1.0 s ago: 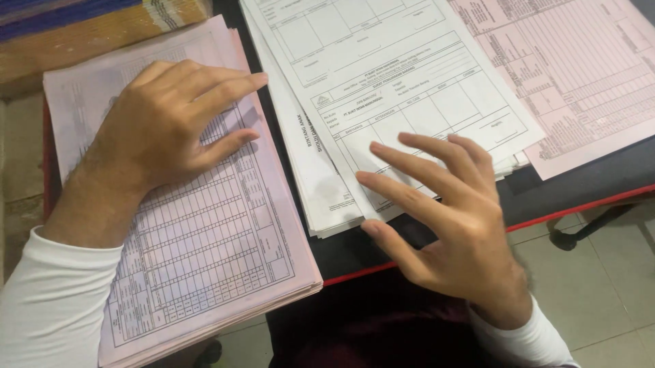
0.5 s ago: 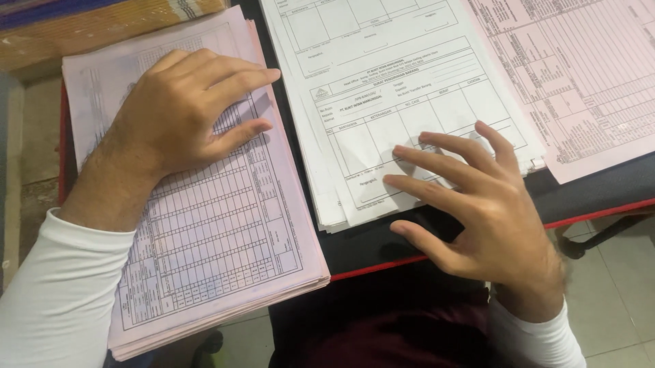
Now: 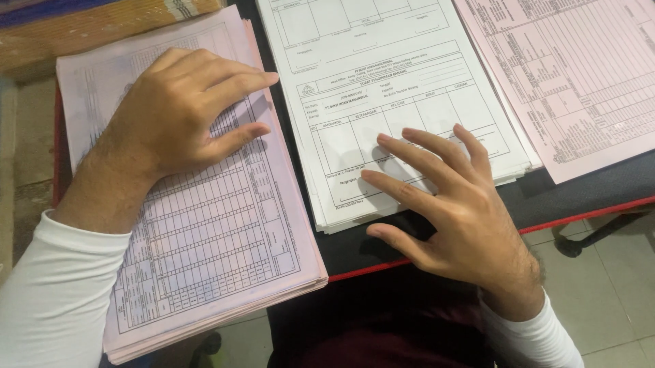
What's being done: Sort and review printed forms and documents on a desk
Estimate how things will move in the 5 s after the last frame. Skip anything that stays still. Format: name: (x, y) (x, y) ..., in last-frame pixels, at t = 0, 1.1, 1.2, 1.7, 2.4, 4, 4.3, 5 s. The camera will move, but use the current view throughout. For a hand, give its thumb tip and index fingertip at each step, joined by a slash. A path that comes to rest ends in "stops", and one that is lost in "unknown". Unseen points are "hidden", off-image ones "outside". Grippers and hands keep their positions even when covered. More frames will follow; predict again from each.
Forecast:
white printed form sheet: (386, 90) (319, 95) stops
pink printed form sheet: (568, 66) (568, 66) (568, 66) (585, 58) (367, 121) (214, 151) (215, 150) (202, 152)
left hand: (272, 130)/(272, 80) (281, 186)/(287, 167) (264, 185)/(279, 142) (212, 164)/(233, 94) (163, 58)/(170, 61) (134, 81)/(115, 78) (149, 100)/(132, 92) (156, 83)/(130, 57)
right hand: (365, 229)/(365, 179) (429, 190)/(420, 177) (507, 178)/(505, 149) (580, 166)/(564, 143) (384, 207)/(382, 225) (294, 279)/(261, 222) (281, 283)/(258, 220) (237, 307)/(223, 237)

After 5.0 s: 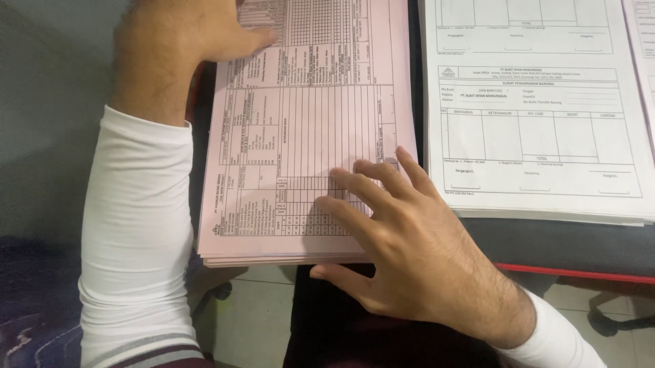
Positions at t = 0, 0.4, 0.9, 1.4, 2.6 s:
pink printed form sheet: (309, 112) (308, 109) (312, 103) (310, 104) (263, 131)
left hand: (285, 31)/outside (318, 53)/(305, 13) (337, 52)/(310, 9) (335, 53)/(310, 10) (316, 27)/(295, 1)
right hand: (313, 274)/(319, 203) (295, 248)/(283, 175) (286, 278)/(261, 169) (322, 307)/(256, 223) (623, 169)/outside

